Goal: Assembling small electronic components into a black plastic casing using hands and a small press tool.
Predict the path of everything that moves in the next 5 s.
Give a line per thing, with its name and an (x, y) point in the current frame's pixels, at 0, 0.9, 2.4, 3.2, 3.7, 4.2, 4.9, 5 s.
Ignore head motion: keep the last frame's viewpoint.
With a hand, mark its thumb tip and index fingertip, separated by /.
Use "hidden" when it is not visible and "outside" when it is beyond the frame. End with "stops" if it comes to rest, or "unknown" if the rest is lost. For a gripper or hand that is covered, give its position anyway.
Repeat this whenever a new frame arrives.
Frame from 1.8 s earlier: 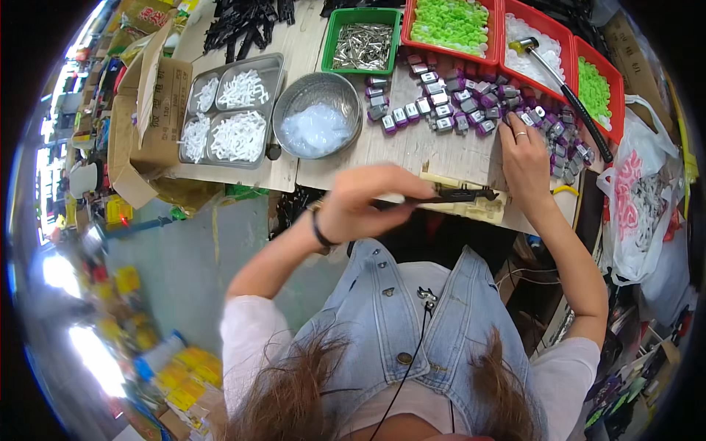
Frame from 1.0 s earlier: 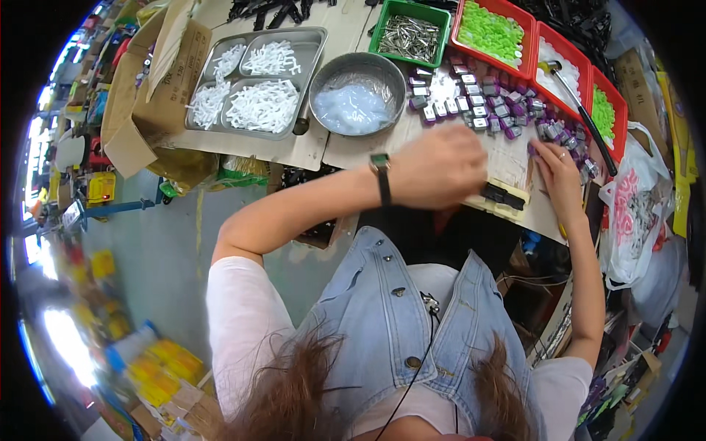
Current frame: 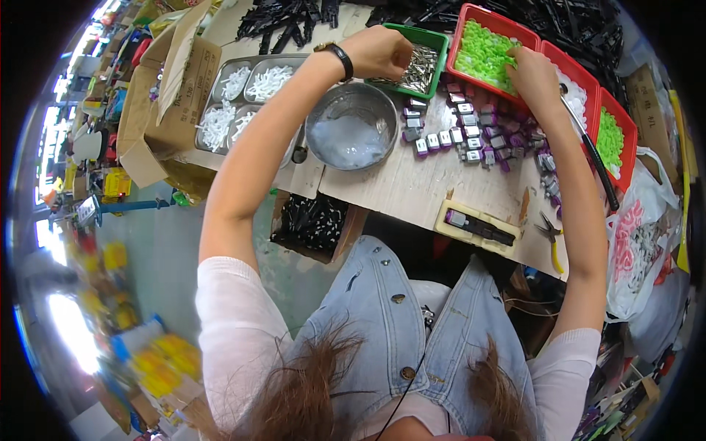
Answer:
small green gear: hidden (497, 208) (475, 225) stops
small white gear: hidden hidden hidden hidden hidden (472, 234) (471, 262) (467, 265)
left hand: (402, 70)/(399, 65) (483, 224)/(480, 221) (403, 39)/(409, 36) (453, 251)/(460, 244) (448, 225)/(452, 216) (467, 247)/(465, 239) (461, 259)/(463, 252) (469, 255)/(472, 246)
right hand: (512, 62)/(511, 53) (500, 212)/(500, 194) (486, 225)/(488, 219) (558, 167)/(560, 152) (559, 106)/(562, 100) (481, 241)/(480, 228) (473, 269)/(473, 254) (474, 271)/(478, 259)

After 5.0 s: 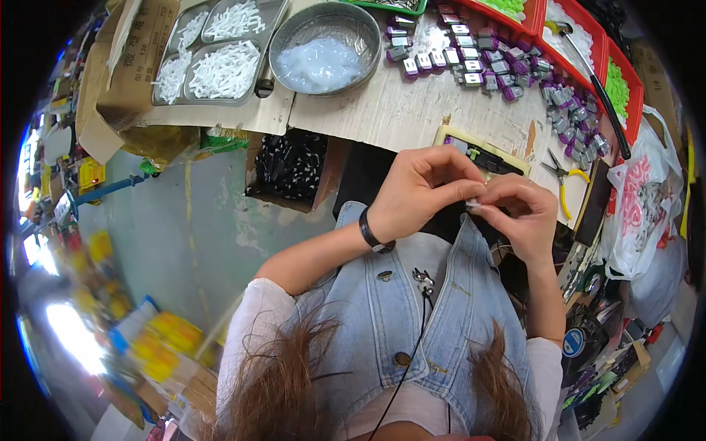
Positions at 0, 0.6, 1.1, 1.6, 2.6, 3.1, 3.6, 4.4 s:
small white gear: (472, 203) (479, 162) (477, 162) (485, 161) hidden hidden hidden hidden
small green gear: hidden hidden hidden hidden (539, 196) (491, 194) (497, 167) hidden
left hand: (474, 191)/(477, 181) (462, 176)/(473, 166) (465, 173)/(470, 166) (469, 191)/(476, 182) (525, 205)/(523, 199) (492, 206)/(499, 182) (478, 194)/(491, 152) (240, 13)/(234, 4)
right hand: (480, 211)/(483, 197) (489, 168)/(493, 160) (513, 171)/(515, 145) (614, 100)/(616, 99) (533, 205)/(541, 192) (510, 203)/(513, 193) (506, 177)/(509, 169) (487, 173)/(493, 162)

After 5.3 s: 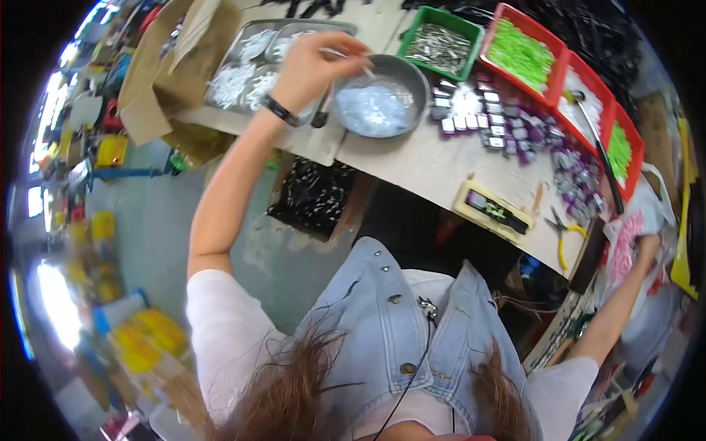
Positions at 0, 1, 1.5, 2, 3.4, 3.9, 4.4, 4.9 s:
white plastic lever: (351, 61) (481, 188) (479, 202) (505, 216) hidden hidden hidden hidden
white plastic plunger piece: hidden (528, 200) (514, 217) (523, 226) (523, 215) hidden hidden hidden
small black-handled hammer: (599, 144) (599, 144) (599, 144) (599, 144) (599, 144) (599, 144) (599, 142) (535, 270)
left hand: (361, 61)/(364, 53) (457, 186)/(460, 176) (469, 196)/(473, 187) (496, 219)/(496, 208) (500, 213)/(520, 191) (493, 216)/(509, 196) (484, 219)/(501, 200) (473, 220)/(500, 197)
right hand: (644, 228)/(647, 233) (514, 205)/(532, 169) (509, 218)/(530, 198) (529, 221)/(529, 226) (599, 61)/(601, 54) (562, 177)/(570, 157) (599, 149)/(604, 140) (539, 282)/(543, 278)

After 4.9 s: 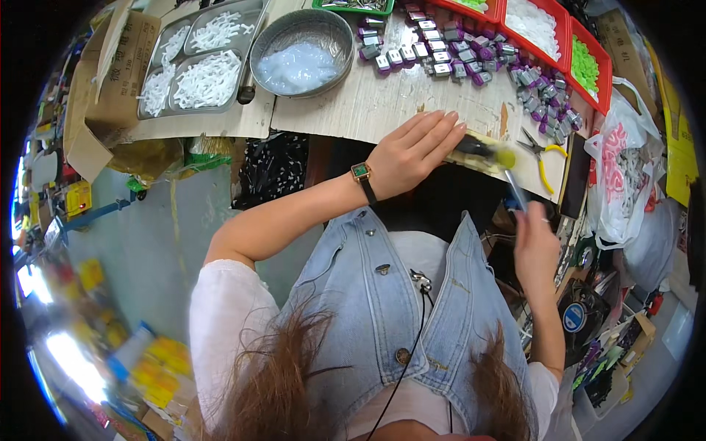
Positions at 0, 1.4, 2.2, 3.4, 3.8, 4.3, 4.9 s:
black plastic casing half: hidden (415, 108) (351, 160) hidden hidden hidden hidden
black plastic casing cover: (469, 146) (408, 115) (365, 150) hidden hidden hidden hidden
small black-handled hammer: (521, 201) (559, 55) stops
yellow-handled pliers: (543, 155) (541, 146) (403, 132) (544, 152) (551, 164) stops
black plastic casing half: hidden hidden hidden hidden outside (471, 141) (459, 137)
small motor with purple cap: hidden hidden hidden hidden hidden (523, 116) (440, 130)
left hand: (438, 156)/(463, 125) (404, 113)/(419, 114) (383, 140)/(376, 120) outside outside (437, 153)/(463, 138) outside
right hand: (528, 214)/(531, 208) (536, 166)/(543, 141) (430, 140)/(429, 128) (539, 149)/(551, 140) (531, 115)/(536, 99) (526, 126)/(524, 109) (446, 139)/(448, 122)

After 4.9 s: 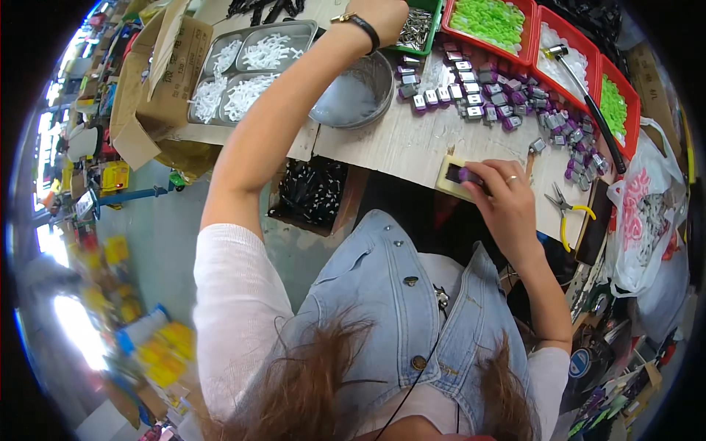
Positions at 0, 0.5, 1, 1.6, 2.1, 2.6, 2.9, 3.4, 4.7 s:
small green gear: hidden hidden hidden (522, 156) (511, 184) (477, 184) stops
left hand: (391, 21)/(386, 22) (394, 35)/(396, 32) (405, 13)/(403, 9) (511, 164)/(511, 159) (497, 195)/(501, 184) (462, 201)/(466, 195) (459, 205)/(464, 200) (462, 207)/(472, 198) (473, 195)/(474, 187)
right hand: (473, 183)/(475, 167) (498, 81)/(502, 57) (495, 24)/(494, 15) (524, 162)/(529, 148) (511, 194)/(516, 183) (487, 189)/(492, 184) (487, 191)/(490, 183) (543, 136)/(541, 122) (489, 195)/(496, 189)

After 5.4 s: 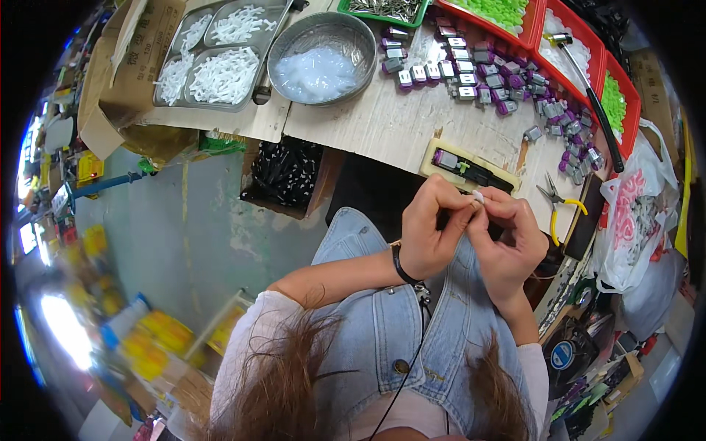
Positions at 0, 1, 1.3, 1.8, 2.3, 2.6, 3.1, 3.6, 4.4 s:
small white gear: (478, 196) (476, 188) (469, 189) (465, 188) (474, 174) (474, 174) hidden hidden hidden
left hand: (471, 207)/(463, 205) (463, 190)/(449, 186) (453, 191)/(437, 185) (460, 196)/(449, 193) (438, 195)/(438, 188) (451, 201)/(457, 196) (450, 202)/(455, 196) (451, 201)/(458, 193) (496, 214)/(493, 212)
right hand: (476, 208)/(485, 202) (475, 197)/(482, 193) (467, 196)/(474, 197) (462, 200)/(470, 195) (485, 185)/(487, 177) (485, 185)/(486, 176) (475, 188)/(486, 174) (630, 151)/(629, 146) (604, 139)/(599, 130)

